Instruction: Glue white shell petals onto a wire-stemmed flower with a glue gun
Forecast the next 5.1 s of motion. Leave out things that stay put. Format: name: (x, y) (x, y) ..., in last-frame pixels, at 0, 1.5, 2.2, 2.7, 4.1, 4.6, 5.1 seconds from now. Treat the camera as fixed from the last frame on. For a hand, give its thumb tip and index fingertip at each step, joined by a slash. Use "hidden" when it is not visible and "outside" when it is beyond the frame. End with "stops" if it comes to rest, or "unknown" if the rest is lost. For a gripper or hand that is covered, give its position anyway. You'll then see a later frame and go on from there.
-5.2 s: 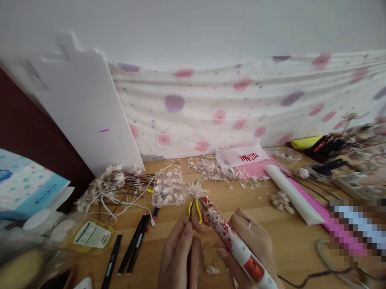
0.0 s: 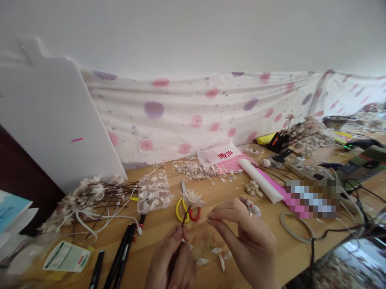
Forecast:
white shell flower on wire stem: (189, 208) (189, 214) (194, 212) (198, 212) (191, 212) stops
small white shell petal: (204, 221) (196, 205) (207, 207) hidden hidden hidden hidden
left hand: (182, 230)/(190, 243) (181, 234)/(191, 248) (188, 233)/(199, 247) (191, 233)/(203, 246) (183, 231)/(193, 244) (184, 235)/(196, 249) (185, 231)/(196, 244)
right hand: (211, 217)/(210, 222) (204, 204)/(200, 207) (211, 207)/(212, 206) (208, 205)/(210, 205) (202, 206)/(204, 205) (199, 208)/(202, 206) (220, 208)/(211, 202)

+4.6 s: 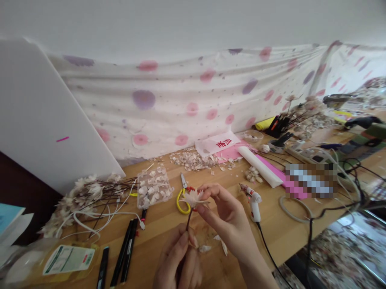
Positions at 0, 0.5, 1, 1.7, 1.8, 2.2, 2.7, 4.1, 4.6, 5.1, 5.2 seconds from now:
white shell flower on wire stem: (191, 210) (189, 211) (199, 206) (196, 207) (195, 207) (189, 207) (178, 205) (190, 209) (192, 213) (141, 213) (153, 216)
left hand: (184, 232)/(197, 247) (184, 229)/(197, 242) (197, 224)/(209, 235) (193, 225)/(205, 240) (193, 227)/(201, 240) (187, 227)/(193, 234) (174, 225)/(191, 238) (185, 233)/(197, 247) (189, 234)/(197, 253) (152, 226)/(159, 238) (168, 230)/(171, 240)
right hand: (198, 203)/(201, 202) (221, 203)/(211, 197) (230, 226)/(224, 229) (230, 207)/(225, 209) (234, 211)/(228, 215) (228, 269)/(218, 277) (205, 232)/(202, 235) (197, 215)/(189, 214) (193, 214)/(192, 225) (209, 204)/(200, 207) (209, 207)/(201, 208)

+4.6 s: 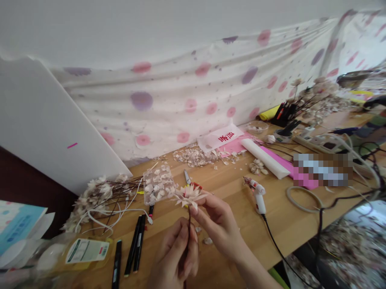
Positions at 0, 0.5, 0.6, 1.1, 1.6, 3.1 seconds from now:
white shell flower on wire stem: (189, 206) (142, 208) (154, 210) (183, 214) (180, 215) (151, 209)
left hand: (186, 225)/(195, 243) (153, 219)/(161, 230) (167, 222)/(171, 232) (196, 227)/(197, 250) (187, 226)/(190, 249) (168, 222)/(171, 224)
right hand: (189, 207)/(190, 217) (206, 197)/(200, 201) (207, 200)/(199, 201) (197, 231)/(189, 221) (188, 225)/(189, 220) (270, 196)/(273, 223)

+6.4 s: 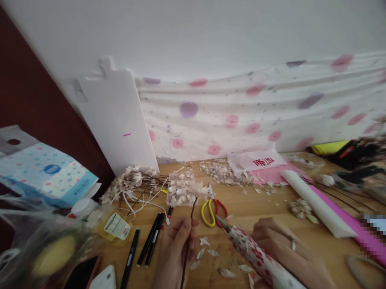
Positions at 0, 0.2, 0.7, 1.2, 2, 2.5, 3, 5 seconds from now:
white shell flower on wire stem: (195, 201) (208, 210) (209, 214) (212, 215) (206, 213) (205, 211) hidden (164, 213)
white glue gun with red pattern: hidden (264, 264) (264, 267) (267, 268) (258, 269) (246, 270) (250, 273) (287, 241)
left hand: (191, 218)/(194, 224) (201, 230)/(205, 241) (202, 236)/(207, 250) (204, 240)/(206, 253) (203, 239)/(209, 247) (205, 240)/(211, 248) unknown

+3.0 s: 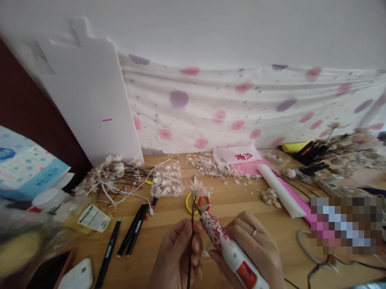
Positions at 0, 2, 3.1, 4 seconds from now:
white shell flower on wire stem: hidden (148, 203) (153, 215) (159, 217)
white glue gun with red pattern: (229, 249) (257, 222) stops
right hand: (213, 242)/(224, 246) (315, 281)/(297, 283) (221, 260)/(227, 262) (237, 258)/(234, 266)

